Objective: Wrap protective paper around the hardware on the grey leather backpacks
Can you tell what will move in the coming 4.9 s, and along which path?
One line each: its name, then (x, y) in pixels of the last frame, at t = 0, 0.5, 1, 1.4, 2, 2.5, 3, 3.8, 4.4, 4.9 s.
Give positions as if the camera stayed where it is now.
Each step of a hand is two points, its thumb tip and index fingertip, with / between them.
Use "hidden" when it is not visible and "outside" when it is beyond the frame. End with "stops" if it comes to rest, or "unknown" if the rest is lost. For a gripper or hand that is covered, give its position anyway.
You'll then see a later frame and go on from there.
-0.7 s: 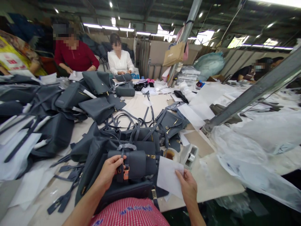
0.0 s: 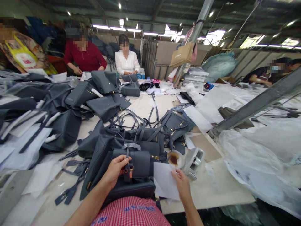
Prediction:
grey leather backpack: (133, 173) (133, 172) (127, 172) (127, 173) (126, 171) (124, 174) (127, 171) (128, 167) stops
white protective paper sheet: (166, 180) (163, 173) (149, 176) (148, 175) (144, 176) (146, 179) (139, 174) (132, 167) (130, 166) (132, 167)
white protective paper sheet: hidden hidden hidden (131, 185) (166, 179) (159, 173) stops
left hand: (131, 159)/(130, 160) (136, 162)/(135, 160) (141, 162)/(134, 164) (141, 162)/(134, 164) (138, 159)/(132, 162) (136, 158)/(129, 163) (130, 156)/(127, 158) (131, 161)/(125, 160) (119, 160)/(123, 166) (131, 157)/(132, 158)
right hand: (172, 171)/(172, 171) (170, 168)/(168, 165) (155, 166)/(154, 164) (156, 164)/(155, 167) (172, 157)/(171, 156) (151, 164)/(153, 168) (139, 162)/(137, 163) (130, 155)/(130, 154) (128, 158)/(130, 152) (129, 159)/(132, 153)

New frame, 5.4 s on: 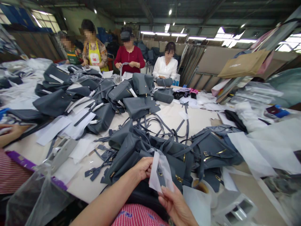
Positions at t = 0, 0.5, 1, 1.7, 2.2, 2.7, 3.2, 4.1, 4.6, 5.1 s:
white protective paper sheet: (160, 175) (162, 174) (162, 176) (167, 176) (167, 174) (166, 178) (161, 179) (152, 179) (155, 165) (153, 167)
right hand: (160, 188)/(161, 180) (154, 184)/(173, 168) (160, 168)/(172, 156) (171, 170)/(176, 161) (167, 184)/(164, 181) (168, 186)/(167, 177) (159, 192)/(158, 182) (155, 158)/(157, 165) (157, 158)/(157, 162) (157, 159)/(156, 165)

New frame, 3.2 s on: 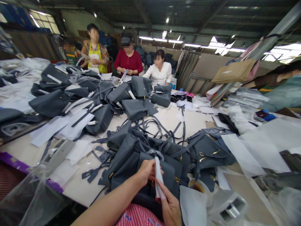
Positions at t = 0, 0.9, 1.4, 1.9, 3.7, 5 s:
white protective paper sheet: (159, 178) (150, 178) (153, 164) (152, 166) (148, 177) (145, 180)
left hand: (157, 159)/(160, 168) (153, 160)/(154, 165) (152, 159)/(154, 162) (154, 161)/(155, 164) (154, 161)/(152, 165) (151, 164)/(150, 165)
right hand: (158, 191)/(156, 181) (154, 158)/(156, 165) (155, 157)/(156, 162) (155, 159)/(154, 164) (198, 203)/(197, 209) (151, 163)/(152, 164)

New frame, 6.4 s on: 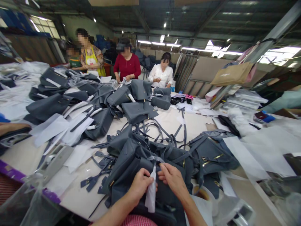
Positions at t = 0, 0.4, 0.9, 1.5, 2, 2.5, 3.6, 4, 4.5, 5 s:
grey leather backpack: (151, 185) (150, 181) (155, 182) (151, 102) (161, 116) stops
grey leather backpack: (126, 163) (126, 163) (126, 163) (126, 163) (126, 163) (126, 163) (123, 180) (120, 177) (118, 176) (121, 176)
white protective paper sheet: (151, 191) (150, 188) (166, 191) hidden hidden hidden hidden hidden hidden hidden
left hand: (155, 178)/(149, 176) (142, 183)/(141, 184) (105, 178)/(105, 182) (106, 182)/(103, 182) (128, 173)/(126, 175) (129, 180)/(127, 182) (115, 199)/(120, 193) (123, 187)/(125, 194) (109, 201)/(104, 198) (118, 184)/(117, 192)
right hand: (160, 165)/(158, 167) (158, 161)/(155, 159) (159, 154)/(160, 158) (183, 93)/(185, 95) (203, 207)/(209, 215) (173, 193)/(173, 196) (138, 180)/(134, 182) (136, 179)/(133, 181) (137, 181)/(134, 179) (136, 182)/(133, 183)

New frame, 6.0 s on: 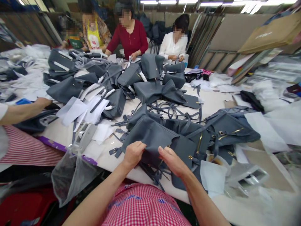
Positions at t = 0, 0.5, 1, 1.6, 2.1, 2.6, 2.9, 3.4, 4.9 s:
grey leather backpack: (153, 141) (148, 144) (139, 161) (136, 157) (137, 156) (138, 157) (139, 157) stops
left hand: (142, 150)/(147, 148) (147, 136)/(144, 142) (146, 148)/(151, 143) (148, 160)/(150, 161) (131, 153)/(136, 158) (138, 158)/(138, 167) (135, 161)/(137, 163) (139, 160)/(137, 162) (136, 163)/(141, 167)
right hand: (156, 149)/(153, 152) (156, 165)/(154, 158) (141, 152)/(146, 152) (152, 140)/(152, 143) (141, 160)/(145, 167) (142, 162)/(140, 168) (144, 165)/(141, 168) stops

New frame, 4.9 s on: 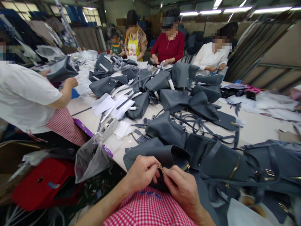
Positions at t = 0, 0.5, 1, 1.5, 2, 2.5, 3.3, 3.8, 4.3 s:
grey leather backpack: (159, 164) (159, 165) (159, 165) (159, 164) (159, 164) (165, 168) (176, 172) (194, 163) (172, 159)
left hand: (158, 168)/(162, 173) (158, 167)/(161, 174) (158, 168)/(158, 173) (161, 168)/(160, 169) (165, 175)/(163, 182) (122, 149)/(124, 144) (175, 142)/(173, 144) (200, 199)/(210, 164) (163, 157)/(163, 153)
right hand: (165, 173)/(162, 175) (166, 173)/(163, 175) (165, 175)/(162, 175) (168, 169)/(165, 173) (167, 163)/(167, 170) (163, 172)/(161, 178) (242, 222)/(220, 220) (240, 171)/(234, 172) (195, 142)/(191, 130)

